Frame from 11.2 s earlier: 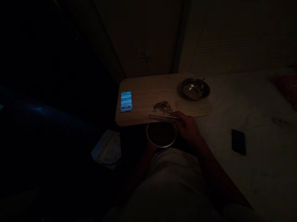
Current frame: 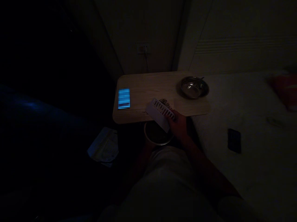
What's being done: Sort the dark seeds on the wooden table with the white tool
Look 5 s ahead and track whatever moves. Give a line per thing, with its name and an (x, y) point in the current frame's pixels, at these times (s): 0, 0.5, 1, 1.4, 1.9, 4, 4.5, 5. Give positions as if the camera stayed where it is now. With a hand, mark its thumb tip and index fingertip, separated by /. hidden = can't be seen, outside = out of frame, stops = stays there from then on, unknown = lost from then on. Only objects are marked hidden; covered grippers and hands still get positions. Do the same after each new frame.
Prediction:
white slotted plastic tool: (160, 114) (167, 111) (160, 116) (169, 113) (170, 111) (142, 115) (143, 116) (147, 128)
round metal bowl with dark contents: (159, 131) (159, 131) (159, 131) (159, 131) (159, 131) (147, 130) (148, 131) (148, 132)
pile of dark seeds: (164, 103) (163, 103) (162, 103) (157, 104) (157, 105) (155, 102) stops
left hand: (147, 125)/(155, 121) (147, 125)/(156, 121) (147, 124)/(156, 121) (147, 124)/(157, 121) (147, 124)/(156, 121) (138, 130)/(142, 124) (137, 132)/(143, 125) (136, 132)/(142, 123)
right hand: (165, 116)/(164, 112) (172, 113)/(172, 110) (166, 118)/(164, 114) (174, 115)/(173, 112) (175, 113)/(174, 109) (151, 118)/(141, 116) (152, 119)/(142, 118) (159, 127)/(149, 129)

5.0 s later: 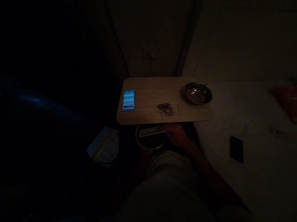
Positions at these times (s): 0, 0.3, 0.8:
white slotted plastic tool: (152, 131) (161, 121) (167, 114)
right hand: (164, 132)/(155, 133) (171, 124)/(164, 123) (172, 118)/(170, 112)

